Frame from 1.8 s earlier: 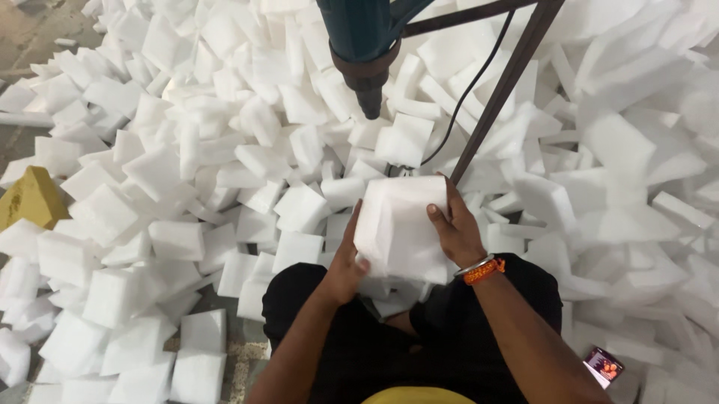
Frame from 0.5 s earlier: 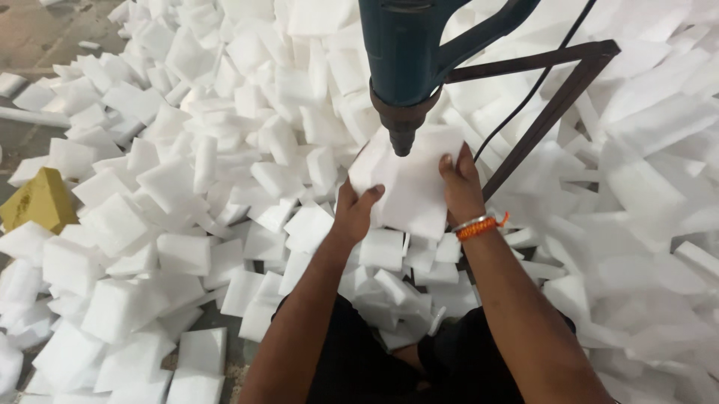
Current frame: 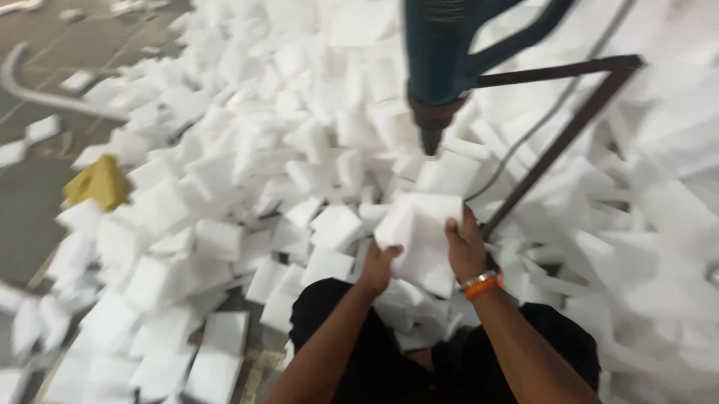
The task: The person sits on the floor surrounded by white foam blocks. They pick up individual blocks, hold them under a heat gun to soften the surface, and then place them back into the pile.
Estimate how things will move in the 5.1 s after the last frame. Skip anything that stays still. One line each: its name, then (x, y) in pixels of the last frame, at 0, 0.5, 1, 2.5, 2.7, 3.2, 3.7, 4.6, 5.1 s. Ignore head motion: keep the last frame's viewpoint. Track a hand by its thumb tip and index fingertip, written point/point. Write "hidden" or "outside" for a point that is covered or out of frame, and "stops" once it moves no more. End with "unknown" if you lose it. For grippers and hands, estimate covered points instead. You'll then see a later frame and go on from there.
white foam corner piece: (421, 239) (376, 291) hidden hidden hidden hidden hidden hidden hidden
flat white foam square: hidden hidden hidden (435, 260) (444, 276) (427, 293) (415, 295) (424, 302) (423, 308)
L-shaped white foam piece: hidden hidden hidden hidden hidden hidden hidden (694, 233) (529, 337)
left hand: (399, 247)/(399, 230) (338, 289)/(322, 281) outside (420, 253)/(418, 251) (426, 267)/(427, 257) (417, 286)/(417, 259) (404, 280)/(405, 269) (420, 286)/(414, 273) (422, 290)/(404, 275)
right hand: (449, 216)/(453, 199) (417, 262)/(416, 242) (428, 277)/(428, 276) (454, 289)/(470, 273) (463, 278)/(470, 273) (470, 290)/(472, 287) (589, 281)/(614, 273) (678, 270)/(717, 266) (592, 338)/(604, 304)

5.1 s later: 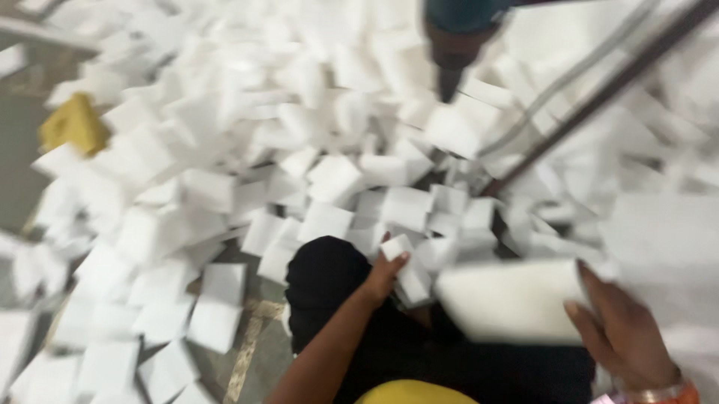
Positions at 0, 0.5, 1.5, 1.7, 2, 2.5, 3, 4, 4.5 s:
flat white foam square: (406, 269) (402, 262) (409, 280) (405, 276) (402, 265) (415, 230) (421, 130) (420, 179) (418, 216)
L-shaped white foam piece: (511, 301) (538, 335) (459, 277) (452, 269) (449, 271) (459, 234) (471, 120) (462, 177) (459, 214)
L-shaped white foam piece: hidden (454, 363) (420, 291) stops
left hand: (404, 253)/(387, 236) (401, 248)/(377, 234) (412, 280)/(401, 236) (420, 284)/(397, 235) (417, 273)/(398, 223) (413, 217)/(415, 196) (412, 108)/(430, 104) (415, 162)/(414, 135) (424, 210)/(411, 174)
right hand: (575, 302)/(591, 266) (562, 345)/(547, 285) (471, 275)/(492, 243) (464, 276)/(486, 237) (459, 281)/(482, 238) (481, 228)/(483, 207) (495, 108)/(488, 93) (486, 162)/(493, 137) (485, 198)/(481, 180)

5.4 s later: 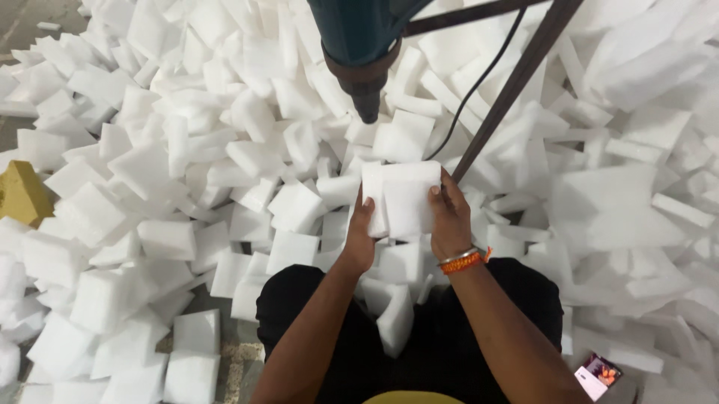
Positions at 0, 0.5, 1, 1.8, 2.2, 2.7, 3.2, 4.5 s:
flat white foam square: (373, 200) (364, 131) (364, 167) (373, 253) (370, 235) (350, 155) (327, 198) hidden
L-shaped white foam piece: (412, 199) (406, 111) (405, 162) (411, 245) (413, 232) (397, 155) (371, 200) hidden
left hand: (370, 197)/(373, 177) (348, 112)/(362, 107) (352, 167)/(351, 147) (389, 298)/(349, 225) (353, 231)/(371, 233) (360, 181)/(344, 143) (328, 215)/(328, 193) (277, 271)/(266, 259)
right hand: (432, 188)/(435, 170) (425, 94)/(426, 80) (420, 154)/(426, 131) (428, 229)/(419, 218) (423, 220)/(433, 187) (415, 143)/(417, 122) (388, 201)/(400, 173) (401, 312)/(392, 285)

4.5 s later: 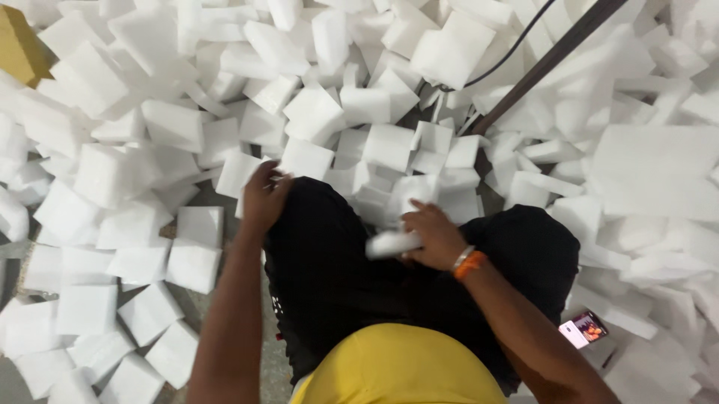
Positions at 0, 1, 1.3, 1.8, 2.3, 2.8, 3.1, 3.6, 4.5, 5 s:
L-shaped white foam piece: (393, 241) (456, 174) (455, 180) (450, 183) (452, 180) (434, 181) (434, 182) (430, 189) (478, 17) (475, 28)
flat white foam square: (306, 160) (340, 159) (375, 151) (397, 169) (378, 168) (397, 176) (395, 179) (393, 183) (416, 38) (419, 31)
left hand: (286, 185)/(275, 169) (329, 161)/(303, 140) (357, 146)/(335, 136) (380, 164)/(369, 156) (372, 177)/(341, 160) (395, 182)/(392, 159) (398, 187)/(393, 158) (404, 187)/(391, 156) (403, 23)/(417, 8) (392, 20)/(425, 18)
right hand: (413, 247)/(409, 219) (471, 168)/(482, 164) (469, 172)/(480, 168) (466, 180)/(472, 175) (464, 182)/(479, 169) (446, 186)/(466, 163) (443, 186)/(465, 164) (436, 194)/(460, 167) outside (500, 10)/outside

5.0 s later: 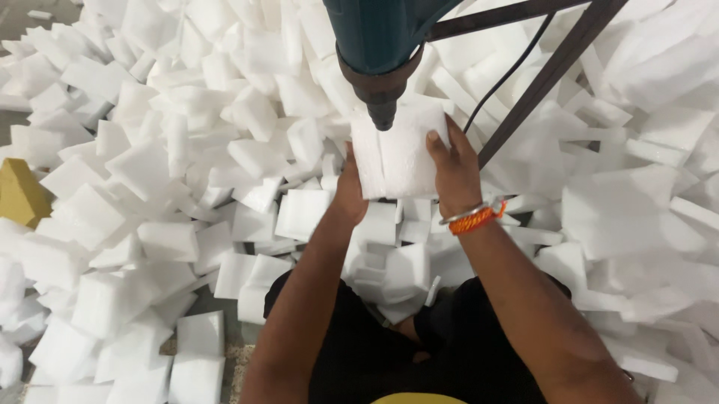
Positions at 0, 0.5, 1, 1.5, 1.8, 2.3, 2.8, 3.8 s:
L-shaped white foam piece: (413, 148) (412, 239) (428, 278) (426, 241) (417, 170) (415, 122) (409, 226) (429, 218)
flat white foam square: (367, 157) (372, 245) (388, 276) (386, 235) (374, 171) (370, 137) (371, 220) (375, 205)
left hand: (347, 144)/(376, 133) (366, 234)/(363, 206) (407, 332)/(371, 248) (382, 243)/(376, 214) (363, 176)/(376, 167) (346, 131)/(368, 120) (372, 242)/(357, 201) (376, 224)/(325, 198)
right hand: (430, 133)/(434, 114) (422, 231)/(435, 206) (458, 238)/(436, 238) (443, 230)/(462, 200) (435, 155)/(442, 130) (439, 100)/(447, 77) (424, 210)/(432, 188) (431, 214)/(447, 193)

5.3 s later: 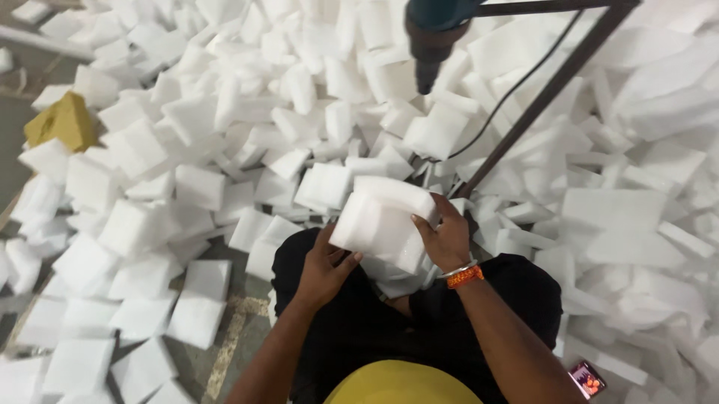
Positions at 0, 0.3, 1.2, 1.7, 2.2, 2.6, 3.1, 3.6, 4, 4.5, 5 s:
L-shaped white foam piece: (395, 222) (353, 262) hidden hidden hidden hidden hidden hidden hidden hidden hidden
flat white foam square: (354, 221) (318, 270) hidden hidden hidden hidden hidden hidden hidden hidden hidden
flat white foam square: (406, 256) (406, 256) (406, 256) (412, 264) (391, 253) (350, 240) (365, 246) (376, 261) (381, 264) (382, 255) (387, 200)
L-shaped white foam piece: hidden hidden hidden hidden hidden hidden (560, 255) (412, 249) (416, 244) (416, 243) (423, 186)
left hand: (360, 253)/(337, 222) (322, 269)/(297, 229) (275, 248)/(265, 238) (400, 285)/(402, 244) (391, 243)/(370, 232) (353, 226)/(348, 220) (359, 232)/(354, 229) (370, 245)/(376, 232) (389, 255)/(384, 226) (392, 247)/(378, 211) (385, 177)/(396, 170)
right hand: (414, 218)/(425, 196) (366, 258)/(366, 224) (418, 260)/(421, 251) (415, 262)/(429, 244) (405, 247)/(425, 233) (518, 253)/(533, 246) (576, 265)/(593, 252) (425, 256)/(445, 234) (431, 251)/(447, 225) (427, 247)/(445, 221) (437, 181)/(438, 166)

